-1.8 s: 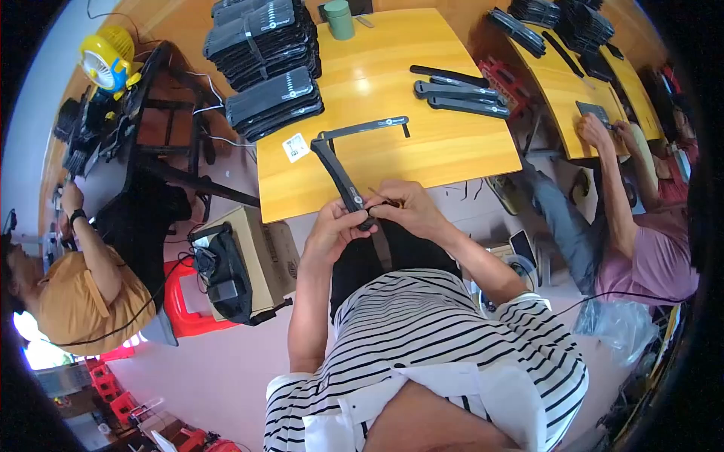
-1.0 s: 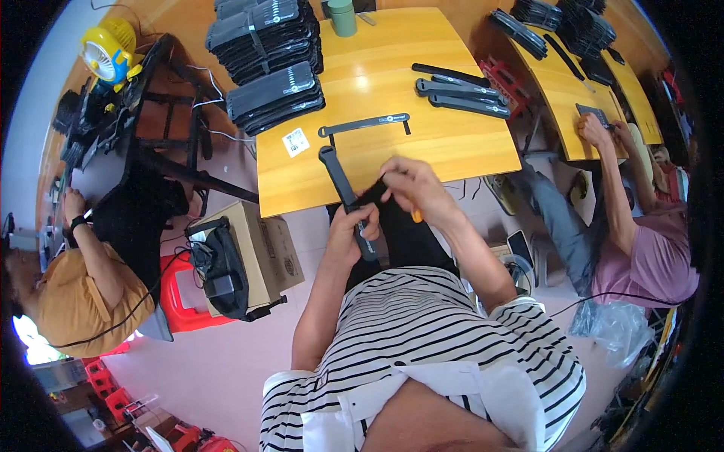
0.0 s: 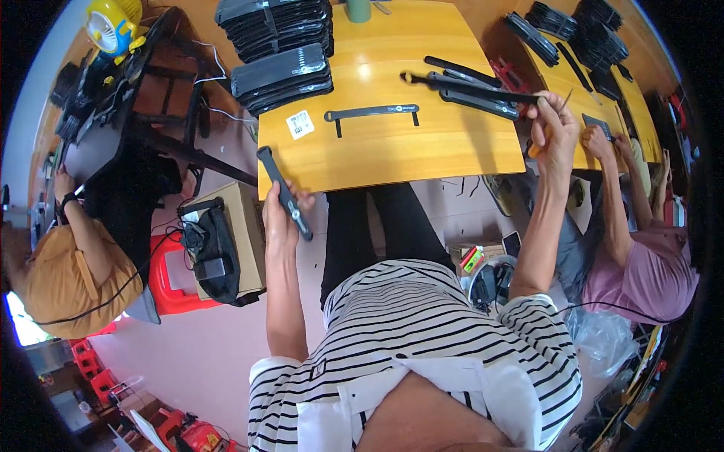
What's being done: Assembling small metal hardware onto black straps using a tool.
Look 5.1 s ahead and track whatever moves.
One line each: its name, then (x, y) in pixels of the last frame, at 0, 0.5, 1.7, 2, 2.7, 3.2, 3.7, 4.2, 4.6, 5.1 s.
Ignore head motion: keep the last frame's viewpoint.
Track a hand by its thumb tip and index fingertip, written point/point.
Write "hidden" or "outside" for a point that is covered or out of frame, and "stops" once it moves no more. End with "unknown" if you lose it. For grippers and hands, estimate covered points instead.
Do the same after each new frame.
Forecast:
bundle of black straps: (285, 194) (297, 162) stops
black strap with white logo: (469, 90) (456, 157) (379, 139) (373, 121) stops
orange-handled pointed tool: (547, 128) (529, 153) (450, 146) (440, 128) (429, 113) stops
left hand: (273, 179)/(289, 181) (295, 153)/(279, 157) (334, 146)/(334, 149) (326, 125)/(327, 127) (325, 123)/(324, 125) stops
right hand: (545, 98)/(541, 94) (525, 129)/(519, 125) (429, 132)/(431, 134) (422, 115)/(423, 118) stops

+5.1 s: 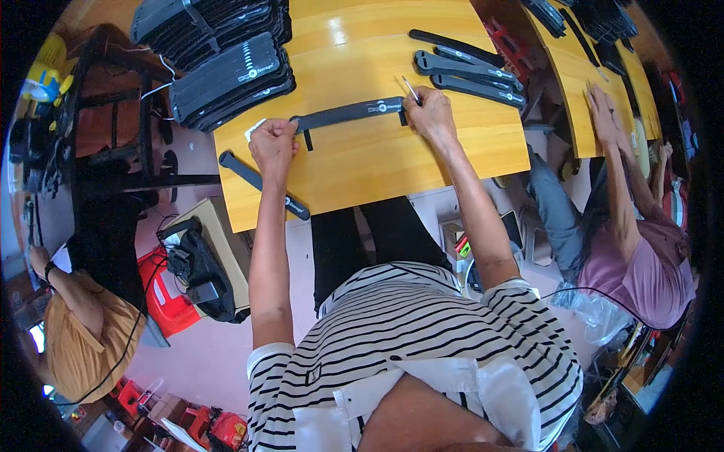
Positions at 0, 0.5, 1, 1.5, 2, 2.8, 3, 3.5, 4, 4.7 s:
bundle of black straps: (261, 185) (261, 185) (261, 185) (261, 185) (261, 185) (281, 197) (263, 212) (236, 230) (233, 241) (260, 284)
orange-handled pointed tool: (414, 95) (411, 97) (424, 98) (396, 110) (398, 117) (344, 218) (340, 224) (327, 242) (330, 240) (337, 237)
left hand: (293, 122)/(290, 128) (293, 123)/(289, 129) (289, 121)/(281, 121) (386, 140)/(370, 102) (284, 146)/(255, 133) (294, 210)/(307, 203) (285, 212)/(293, 204) (273, 228)/(264, 212) (279, 235)/(264, 216) (310, 236)/(292, 225)
right hand: (406, 100)/(410, 105) (404, 100)/(409, 103) (413, 101)/(410, 99) (402, 117)/(390, 102) (395, 126)/(389, 110) (325, 230)/(329, 217) (352, 216)/(336, 209) (338, 243)/(313, 217) (339, 245)/(311, 216) (338, 238)/(315, 209)

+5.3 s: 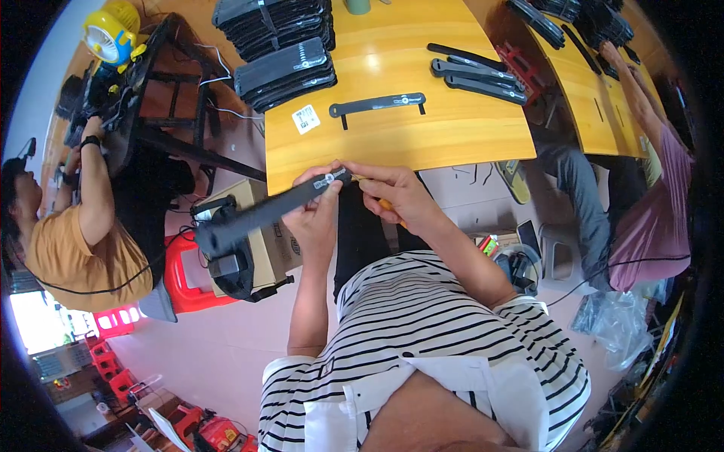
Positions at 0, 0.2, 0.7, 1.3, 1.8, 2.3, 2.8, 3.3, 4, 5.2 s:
bundle of black straps: (278, 207) (295, 226) (285, 174) (315, 162) (334, 164) (343, 166) (357, 174) (357, 180) (390, 216) (303, 149)
black strap with white logo: hidden hidden hidden hidden hidden hidden hidden (376, 190) (441, 118) (465, 142)
orange-handled pointed tool: (384, 203) (387, 204) (364, 193) (369, 195) (375, 202) (398, 194) (400, 198) (438, 150) (482, 92) (512, 136)
left hand: (340, 182)/(329, 167) (341, 185)/(331, 172) (315, 179)/(321, 172) (339, 182)/(350, 174) (356, 200)/(365, 187) (367, 201)/(375, 190) (383, 215)/(385, 197) (389, 219)/(394, 206) (381, 250)/(393, 236) (316, 150)/(301, 140)
right hand: (364, 182)/(345, 165) (366, 184)/(346, 169) (366, 194)/(352, 176) (372, 196)/(352, 178) (386, 204)/(363, 192) (380, 207)/(374, 192) (388, 201)/(389, 198) (381, 183)/(378, 184) (461, 65)/(460, 65) (485, 134)/(483, 132)

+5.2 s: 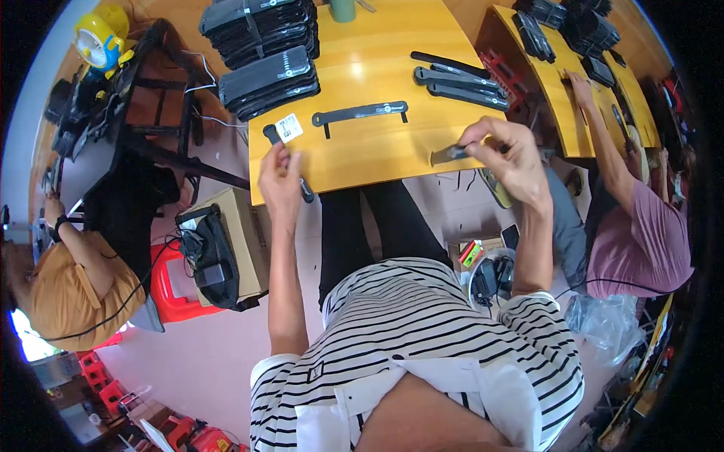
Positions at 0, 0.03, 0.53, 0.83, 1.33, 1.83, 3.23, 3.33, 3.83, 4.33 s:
black strap with white logo: (450, 154) (446, 159) (384, 185) (369, 152) (360, 123) stops
orange-handled pointed tool: (498, 147) (489, 151) (450, 154) (444, 139) (431, 123) (430, 115) (425, 110) stops
left hand: (299, 162)/(283, 152) (314, 158)/(299, 142) (352, 200)/(354, 202) (326, 160)/(330, 165) (316, 127)/(319, 130) stops
right hand: (470, 145)/(469, 143) (462, 155)/(460, 152) (433, 168)/(429, 159) (418, 142)/(422, 141) (409, 113)/(411, 114) (411, 116)/(411, 113) stops

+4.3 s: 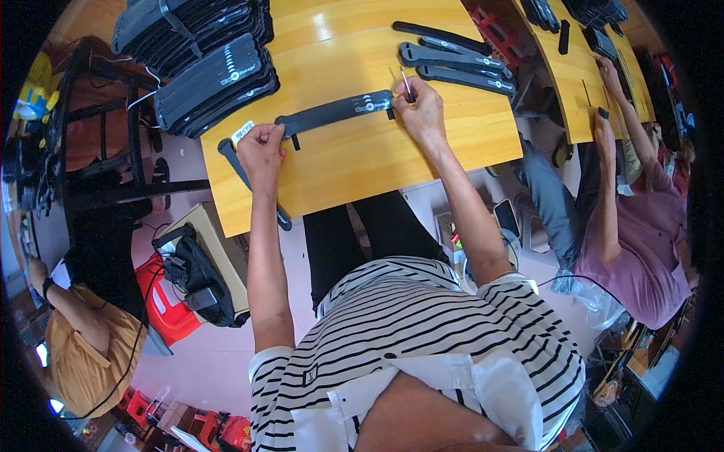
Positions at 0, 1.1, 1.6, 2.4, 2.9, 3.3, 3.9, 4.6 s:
bundle of black straps: (251, 184) (251, 184) (251, 184) (251, 184) (251, 184) (255, 191) (276, 215) (241, 242)
orange-handled pointed tool: (408, 92) (405, 93) (401, 92) (387, 117) (419, 123) (378, 189) (377, 244) (379, 223)
left hand: (280, 125)/(279, 130) (280, 124)/(277, 132) (279, 125)/(274, 132) (365, 143)/(339, 103) (293, 152)/(253, 138) (276, 192)/(260, 194) (306, 215)/(311, 199) (298, 226)/(289, 209)
right hand: (396, 99)/(400, 94) (397, 98)/(397, 96) (397, 95)/(397, 94) (381, 119)/(379, 99) (413, 125)/(412, 115) (372, 188)/(371, 180) (345, 216)/(331, 212) (372, 223)/(353, 213)

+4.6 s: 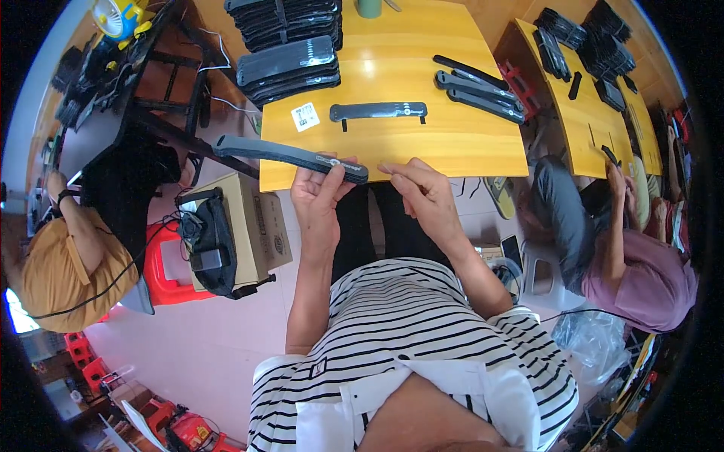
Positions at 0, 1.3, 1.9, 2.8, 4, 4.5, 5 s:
bundle of black straps: (292, 156) (274, 168) (287, 210) (305, 154) (345, 159) (354, 162) (395, 199)
orange-handled pointed tool: (403, 181) (383, 202) (370, 185) (376, 192) (395, 207) (403, 197) (425, 174)
left hand: (338, 167)/(333, 154) (334, 170)/(322, 151) (346, 177)/(327, 162) (331, 171)/(333, 159) (364, 201)/(369, 174) (378, 207)/(382, 183) (413, 257)/(419, 228)
right hand: (398, 178)/(383, 170) (372, 188)/(358, 164) (367, 183)/(359, 155) (376, 188)/(363, 170) (386, 197)/(367, 193) (386, 207)/(380, 193) (402, 171)/(400, 171)

